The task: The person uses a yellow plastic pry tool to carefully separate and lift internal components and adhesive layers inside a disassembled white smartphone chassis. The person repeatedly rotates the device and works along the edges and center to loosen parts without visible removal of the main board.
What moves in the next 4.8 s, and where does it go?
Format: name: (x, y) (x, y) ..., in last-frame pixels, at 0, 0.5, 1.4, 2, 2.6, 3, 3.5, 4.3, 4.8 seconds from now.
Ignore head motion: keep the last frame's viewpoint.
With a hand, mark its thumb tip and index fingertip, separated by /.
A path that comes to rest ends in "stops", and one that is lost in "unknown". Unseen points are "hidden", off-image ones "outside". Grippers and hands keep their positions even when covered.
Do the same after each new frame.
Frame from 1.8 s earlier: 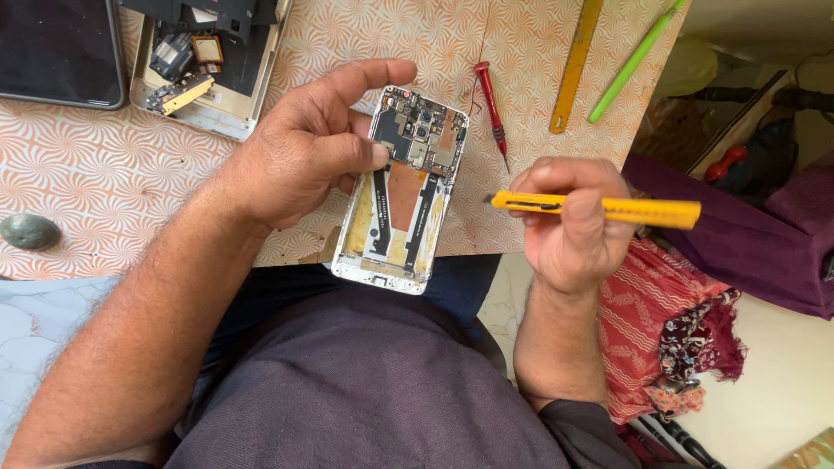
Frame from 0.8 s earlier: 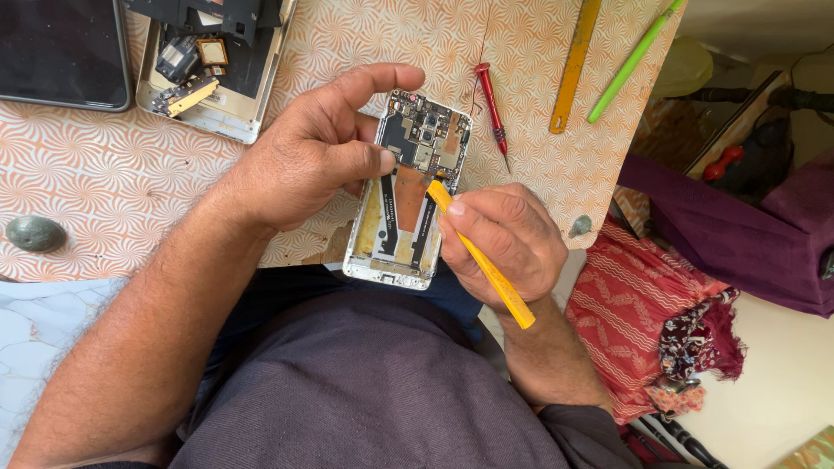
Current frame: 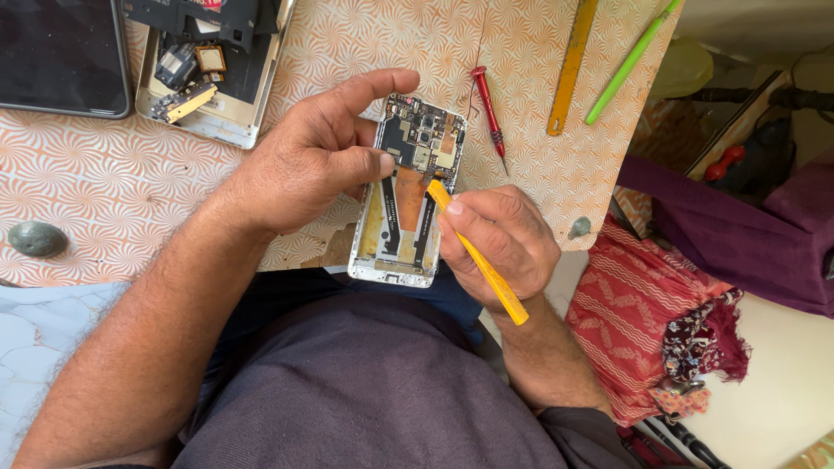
white smartphone chassis with exposed board: (408, 190) (408, 192) (416, 189) (416, 179) (418, 186) (419, 188) (423, 191) (421, 199) (422, 203)
yellow plastic utility knife: (477, 251) (472, 252) (543, 233) (551, 233) (548, 228) (542, 226) (549, 218) (545, 167) (543, 166)
left hand: (384, 164)/(413, 83) (387, 164)/(411, 82) (385, 177)/(421, 85) (384, 166)/(414, 80) (387, 178)/(422, 87) (390, 182)/(427, 92) (391, 195)/(429, 101) (391, 198)/(430, 111) (392, 201)/(438, 125)
right hand: (434, 219)/(452, 208) (431, 219)/(443, 212) (504, 208)/(517, 196) (515, 216)/(529, 198) (510, 204)/(527, 189) (506, 196)/(525, 186) (512, 188)/(536, 178) (528, 172)/(525, 153) (531, 176)/(527, 157)

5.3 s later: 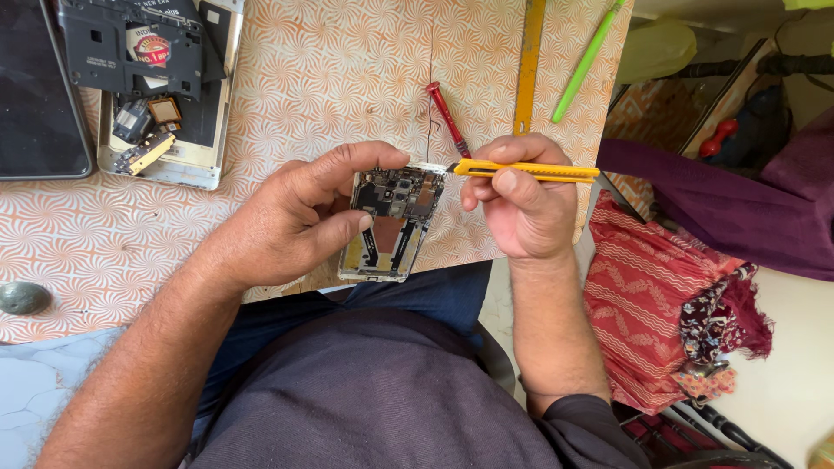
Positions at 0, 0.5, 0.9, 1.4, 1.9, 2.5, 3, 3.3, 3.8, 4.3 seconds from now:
white smartphone chassis with exposed board: (391, 224) (389, 227) (391, 226) (394, 227) (394, 230) (395, 234) (397, 241) (397, 242) (391, 234) (396, 234)
yellow plastic utility knife: (525, 171) (519, 161) (534, 156) (525, 164) (515, 157) (506, 150) (500, 149) (495, 148) (533, 159) (491, 184)
left hand: (367, 224)/(403, 157) (364, 225)/(406, 163) (363, 230)/(409, 148) (361, 237)/(397, 134) (365, 238)/(402, 144) (369, 235)/(396, 178) (370, 242)/(395, 190) (365, 241)/(392, 191) (364, 232)/(388, 179) (362, 231)/(385, 183)
right hand: (506, 178)/(503, 160) (494, 176)/(484, 157) (500, 176)/(493, 154) (484, 186)/(482, 163) (481, 181)/(472, 160) (479, 177)/(469, 160) (482, 168)/(463, 161) (476, 166)/(459, 160) (514, 169)/(497, 134) (471, 205)/(458, 170)

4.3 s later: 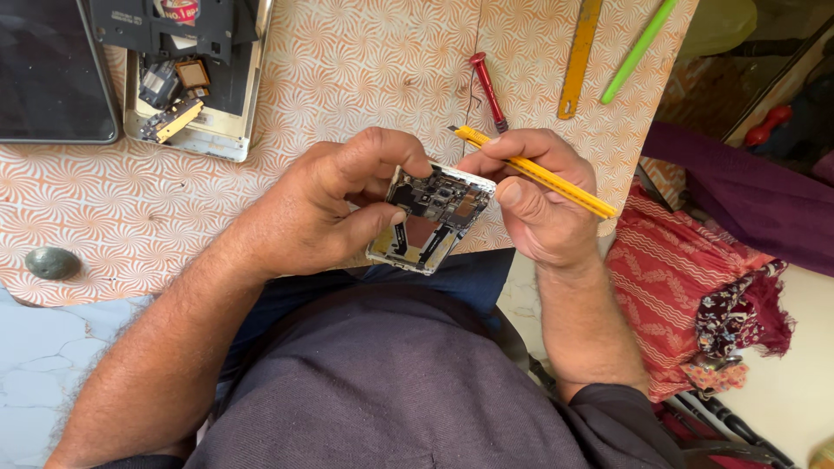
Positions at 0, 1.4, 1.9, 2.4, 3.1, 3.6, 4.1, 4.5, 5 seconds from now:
white smartphone chassis with exposed board: (427, 218) (420, 200) (440, 227) (450, 208) (452, 209) (445, 218) (436, 224) (435, 225) (454, 246)
yellow plastic utility knife: (534, 171) (558, 198) (543, 158) stops
left hand: (392, 213)/(420, 163) (380, 194)/(398, 138) (406, 215)/(419, 136) (412, 204)/(422, 125) (440, 215)/(438, 134) (433, 218)/(438, 144) (432, 224)/(429, 159) (425, 223)/(422, 159) (446, 244)/(448, 212)
right hand: (510, 192)/(498, 152) (530, 182)/(538, 161) (554, 226)/(535, 137) (518, 216)/(394, 179) (515, 210)/(397, 184) (506, 222)/(399, 186) (498, 228)/(395, 186) (492, 230)/(394, 191) (480, 274)/(428, 197)

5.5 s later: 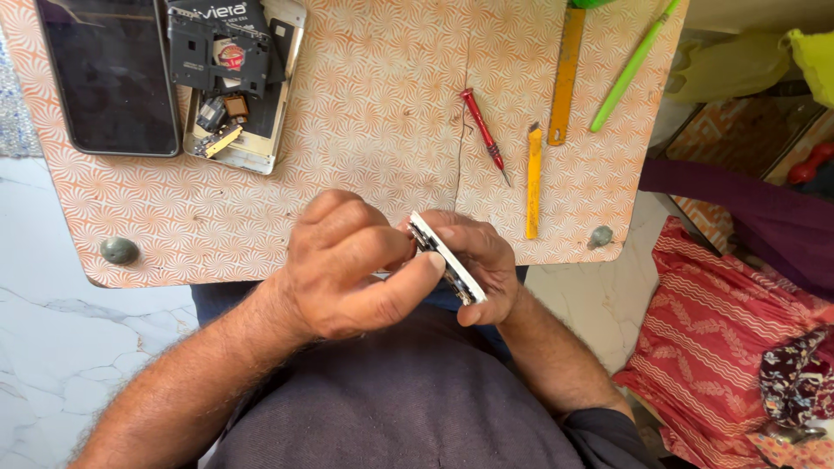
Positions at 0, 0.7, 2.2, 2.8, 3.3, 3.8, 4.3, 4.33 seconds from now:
white smartphone chassis with exposed board: (446, 259) (444, 256) (412, 191) (410, 204) (402, 217) (406, 221) stops
left hand: (420, 283)/(439, 263) (424, 274)/(434, 254) (386, 198)/(424, 166) (392, 218)/(431, 162) (381, 212)/(437, 194) (386, 218)/(434, 216) (395, 222)/(443, 213) (396, 222)/(443, 213)
right hand: (469, 325)/(441, 236) (469, 317)/(439, 235) (440, 205)/(478, 176) (418, 205)/(435, 141) (421, 210)/(441, 143) (421, 212)/(443, 148) (422, 214)/(450, 153) (423, 214)/(450, 153)

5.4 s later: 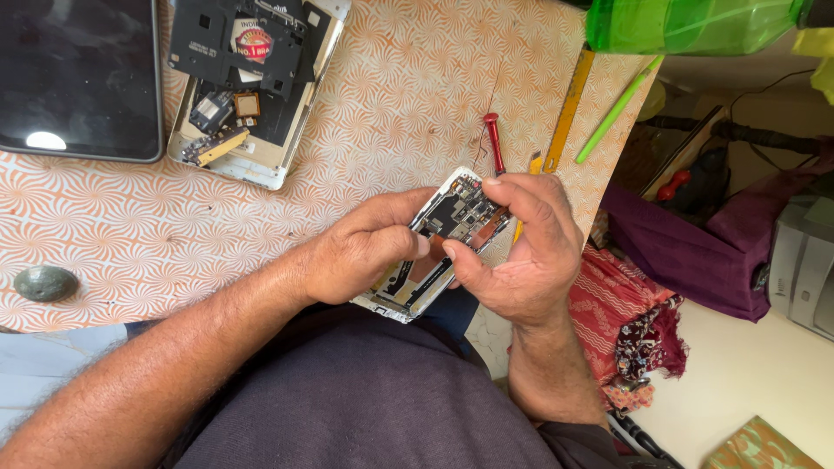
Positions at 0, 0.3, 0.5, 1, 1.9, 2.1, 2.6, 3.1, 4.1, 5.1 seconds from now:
white smartphone chassis with exposed board: (433, 246) (431, 249) (431, 247) (437, 244) (434, 235) (435, 231) (434, 232) (438, 232) (421, 202) (425, 205)
yellow plastic utility knife: (525, 205) (525, 205) (525, 205) (525, 205) (525, 205) (525, 205) (525, 205) (525, 205) (599, 265) (526, 240)
left hand: (418, 251)/(461, 234) (415, 243)/(463, 220) (433, 215)/(467, 218) (422, 230)/(461, 217) (422, 218)/(459, 183) (426, 216)/(457, 172) (424, 218)/(455, 193) (410, 220)/(449, 170) (394, 191)/(414, 128) (400, 193)/(424, 133)
right hand: (448, 241)/(491, 188) (450, 243)/(494, 182) (449, 239)/(491, 182) (456, 232)/(495, 179) (448, 217)/(483, 174) (444, 219)/(474, 172) (442, 210)/(469, 174) (517, 194)/(526, 173) (582, 245)/(591, 209) (467, 220)/(476, 206)

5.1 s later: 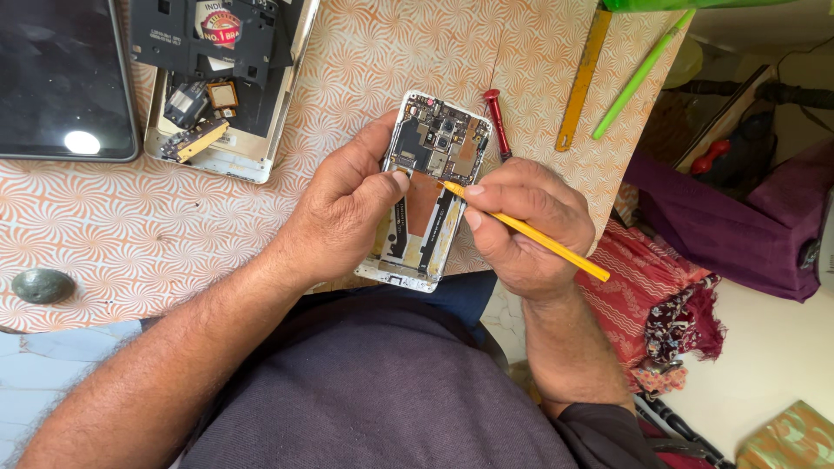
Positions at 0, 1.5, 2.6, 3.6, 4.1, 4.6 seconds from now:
yellow plastic utility knife: (524, 229) (476, 259) (461, 252) (463, 249) (566, 247) (563, 241)
right hand: (467, 207)/(475, 192) (430, 237)/(441, 212) (432, 220)/(428, 210) (438, 220)/(431, 207) (523, 223)/(536, 203) (516, 220)/(527, 200)

